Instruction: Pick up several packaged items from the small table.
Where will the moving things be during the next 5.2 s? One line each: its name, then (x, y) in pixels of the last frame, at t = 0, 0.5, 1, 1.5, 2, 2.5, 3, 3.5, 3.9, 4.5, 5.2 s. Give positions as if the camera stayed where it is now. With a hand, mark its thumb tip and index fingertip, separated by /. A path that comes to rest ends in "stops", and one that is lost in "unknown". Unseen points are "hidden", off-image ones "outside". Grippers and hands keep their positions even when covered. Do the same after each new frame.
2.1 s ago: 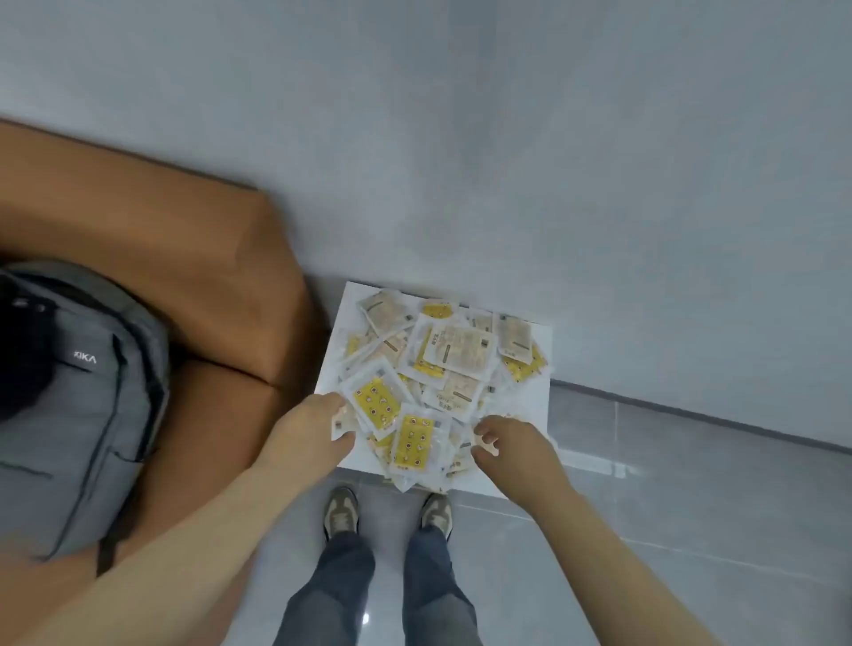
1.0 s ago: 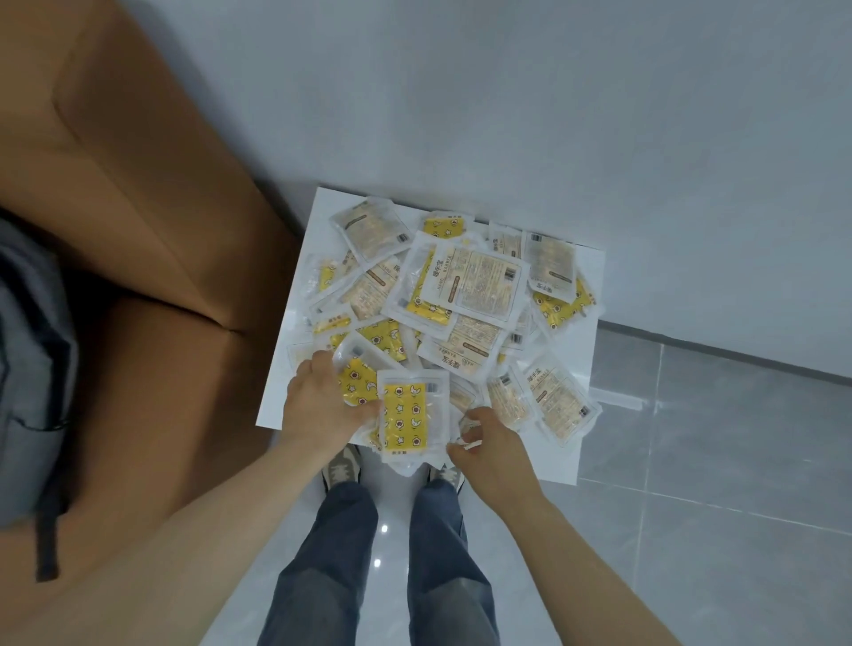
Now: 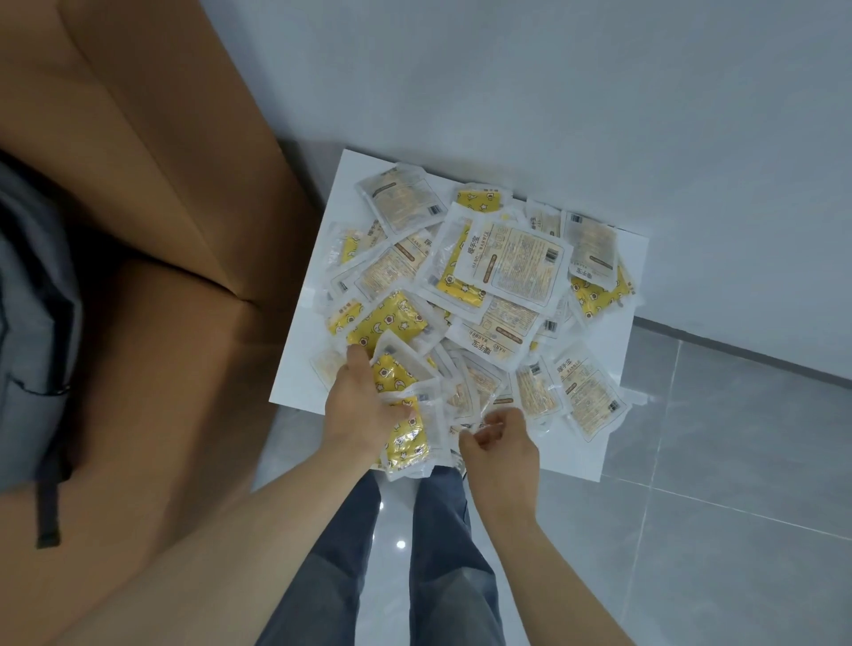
bunch of yellow-and-white packets: (403, 413) (403, 421) (400, 398) (395, 363) (360, 353) (305, 367) (308, 365) (315, 364) (315, 365) (313, 365) (308, 365)
bunch of yellow-and-white packets: hidden hidden hidden hidden hidden (408, 328) (411, 329) (437, 355) (458, 373) (433, 359) (388, 357)
left hand: (418, 403)/(376, 355) (420, 404)/(402, 385) (399, 373)/(389, 366) (406, 368)/(394, 354) (374, 357)/(360, 340) (322, 370)/(303, 366) (326, 372)/(306, 367) (330, 366)/(315, 366) (331, 365)/(313, 365) stops
right hand: (467, 432)/(481, 422) (442, 449)/(450, 435) (425, 419)/(436, 434) (427, 378)/(440, 398) (447, 370)/(448, 370) (381, 346)/(450, 346) (406, 352)/(431, 349) (435, 379)/(455, 378) (451, 394)/(463, 374) (429, 385)/(443, 364) (399, 384)/(417, 350)

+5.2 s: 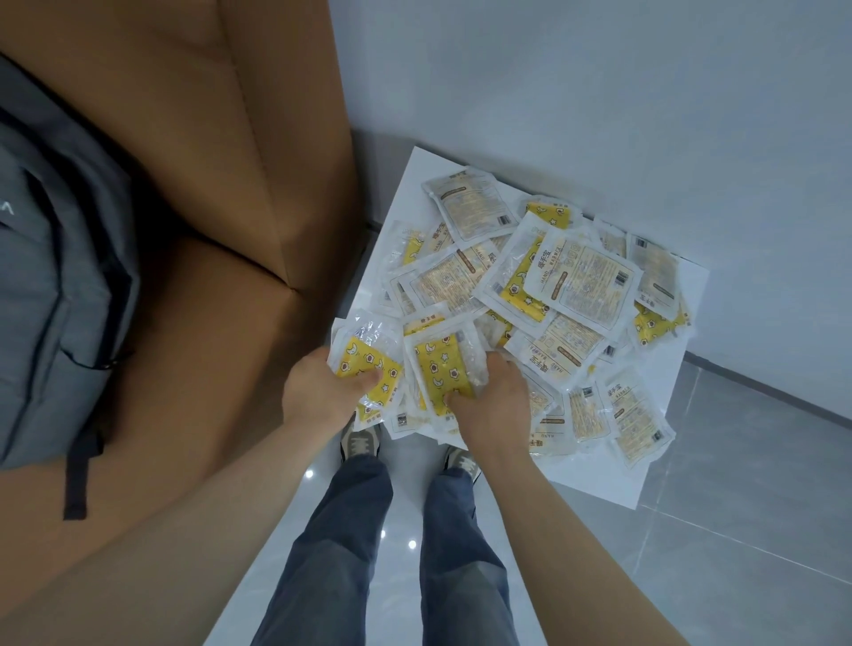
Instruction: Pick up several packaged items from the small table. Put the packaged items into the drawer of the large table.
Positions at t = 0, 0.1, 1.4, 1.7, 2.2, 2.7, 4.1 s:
bunch of yellow-and-white packets: (369, 368) (368, 368) (435, 350) hidden hidden hidden hidden
bunch of yellow-and-white packets: (443, 365) (437, 364) (827, 366) hidden hidden hidden hidden
left hand: (381, 367)/(363, 365) (381, 367)/(362, 365) (464, 357)/(420, 344) unknown
right hand: (453, 395)/(473, 361) (447, 393)/(471, 358) (807, 450)/outside unknown

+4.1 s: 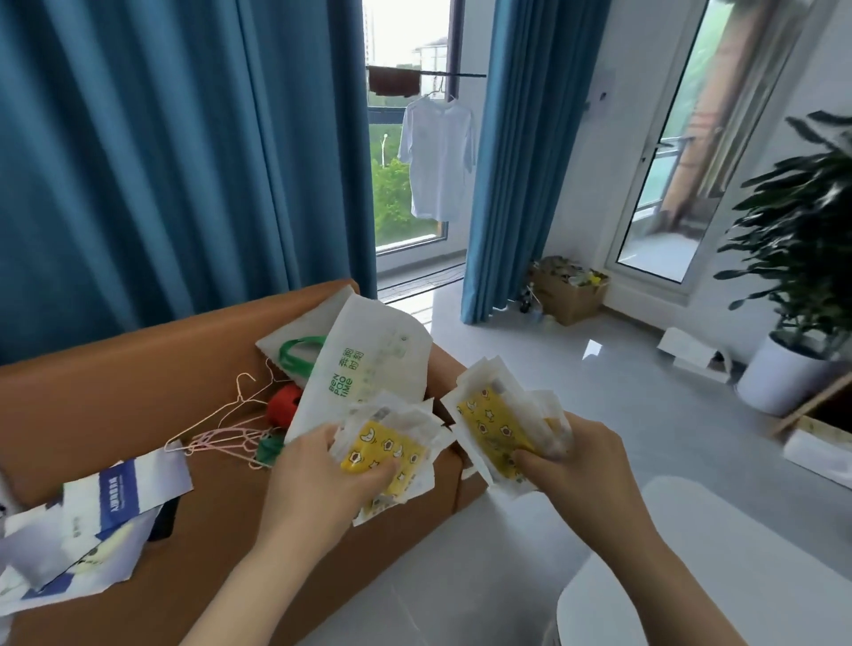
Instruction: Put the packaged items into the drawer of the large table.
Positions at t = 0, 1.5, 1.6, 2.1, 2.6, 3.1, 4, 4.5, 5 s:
bunch of yellow-and-white packets: (386, 453) (631, 305) (641, 304) (720, 309) (800, 323) outside outside outside outside
bunch of yellow-and-white packets: (503, 425) (677, 336) (684, 336) (752, 345) (820, 362) outside outside outside outside
left hand: (411, 457)/(366, 428) (629, 304)/(619, 299) (639, 302)/(629, 298) (720, 308)/(712, 304) (797, 323)/(792, 318) outside outside outside outside
right hand: (523, 454)/(530, 452) (676, 346)/(684, 349) (681, 346)/(687, 348) (749, 357)/(752, 352) (813, 370)/(821, 367) outside outside outside outside

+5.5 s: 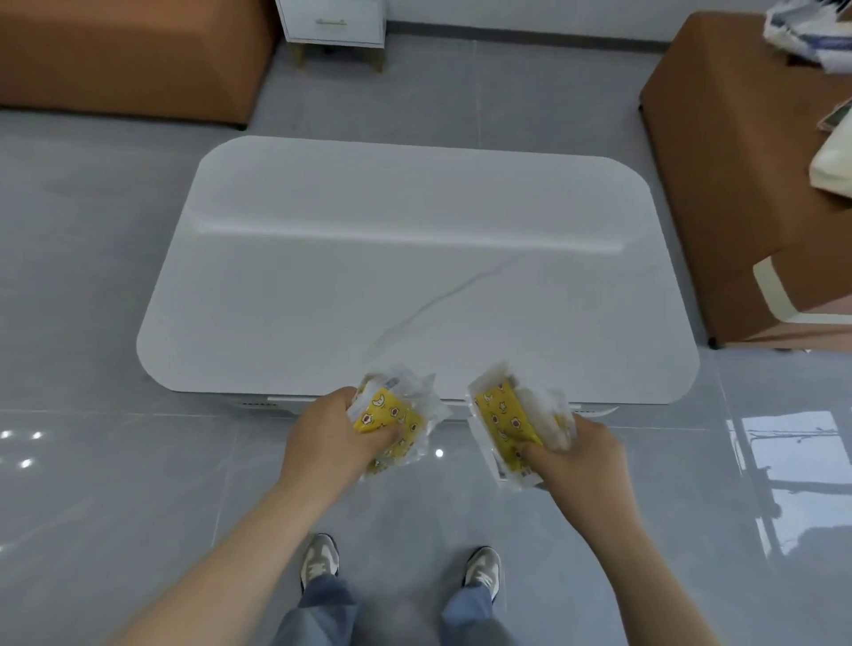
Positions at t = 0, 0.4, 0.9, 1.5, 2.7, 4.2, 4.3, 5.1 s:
bunch of yellow-and-white packets: (393, 422) (388, 388) (395, 361) (399, 368) (415, 368) stops
bunch of yellow-and-white packets: (514, 424) (451, 394) (409, 453) (419, 502) (413, 546) (428, 554) (430, 552) (462, 510)
white coffee table drawer: (445, 412) (445, 412) (445, 412) (445, 412) (422, 413) (421, 463) (421, 470) (422, 494)
left hand: (399, 424)/(372, 424) (394, 391)/(378, 392) (400, 362)/(392, 359) (406, 369)/(391, 368) (408, 417)/(403, 402) (425, 446)/(399, 453) (426, 454)/(396, 458) (421, 465)/(412, 456)
right hand: (528, 452)/(547, 454) (492, 400)/(510, 405) (471, 393)/(482, 402) (470, 417)/(477, 420) (467, 442)/(473, 443) (486, 449)/(493, 450) (485, 450)/(493, 453) (502, 452)/(507, 449)

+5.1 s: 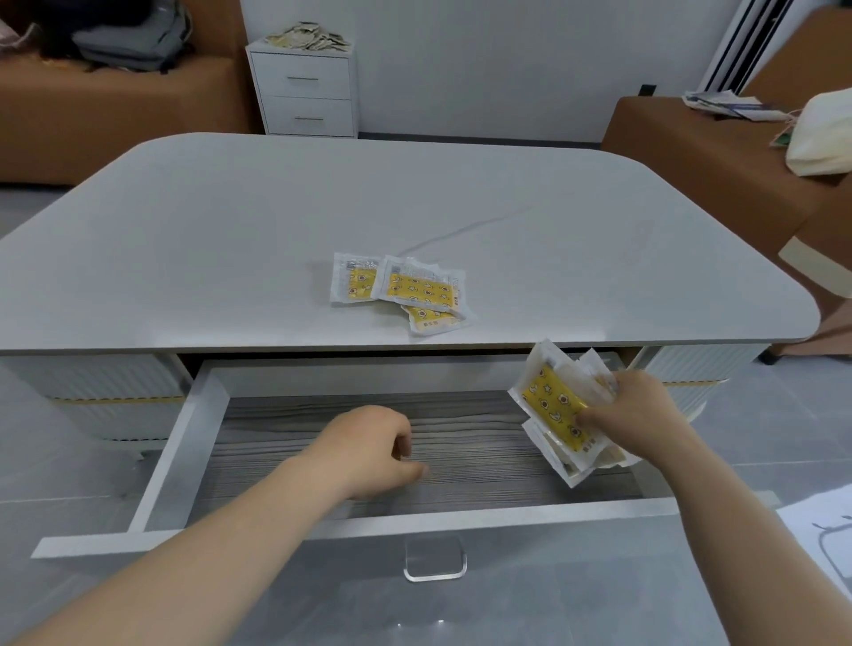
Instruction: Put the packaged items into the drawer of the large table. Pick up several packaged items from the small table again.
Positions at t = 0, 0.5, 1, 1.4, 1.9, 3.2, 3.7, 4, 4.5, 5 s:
bunch of yellow-and-white packets: (403, 290) (403, 290) (403, 290) (403, 290) (422, 323) (455, 440) (447, 448) (445, 448) stops
bunch of yellow-and-white packets: (564, 410) (567, 431) (550, 446) stops
left hand: (430, 461)/(410, 451) (436, 447)/(422, 439) (433, 421)/(424, 395) (426, 352)/(413, 253) (415, 350)/(421, 300) (427, 441)/(419, 444) (410, 461)/(404, 454) (406, 460)/(404, 446) (410, 437)/(420, 403) (481, 230)/(484, 217)
right hand: (577, 420)/(585, 414) (572, 430)/(589, 423) (554, 414)/(556, 387) (515, 402)/(501, 382) (520, 402)/(507, 376) (508, 430)/(511, 443) (503, 467)/(480, 434) (502, 458)/(480, 420) (524, 444)/(507, 391) (569, 234)/(560, 201)

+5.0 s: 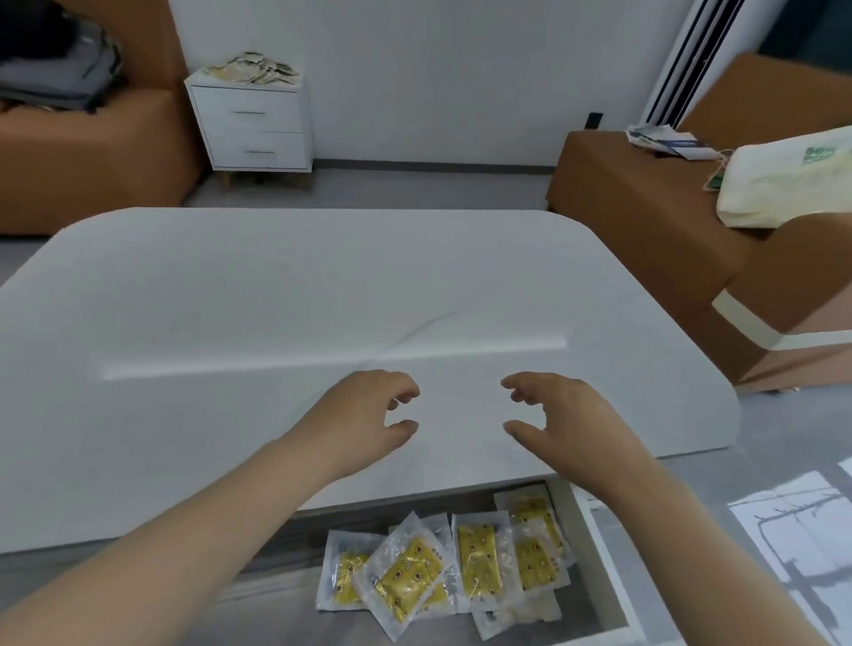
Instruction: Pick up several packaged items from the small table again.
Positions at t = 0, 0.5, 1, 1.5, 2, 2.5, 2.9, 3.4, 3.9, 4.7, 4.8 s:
left hand: (420, 417)/(425, 389) outside unknown

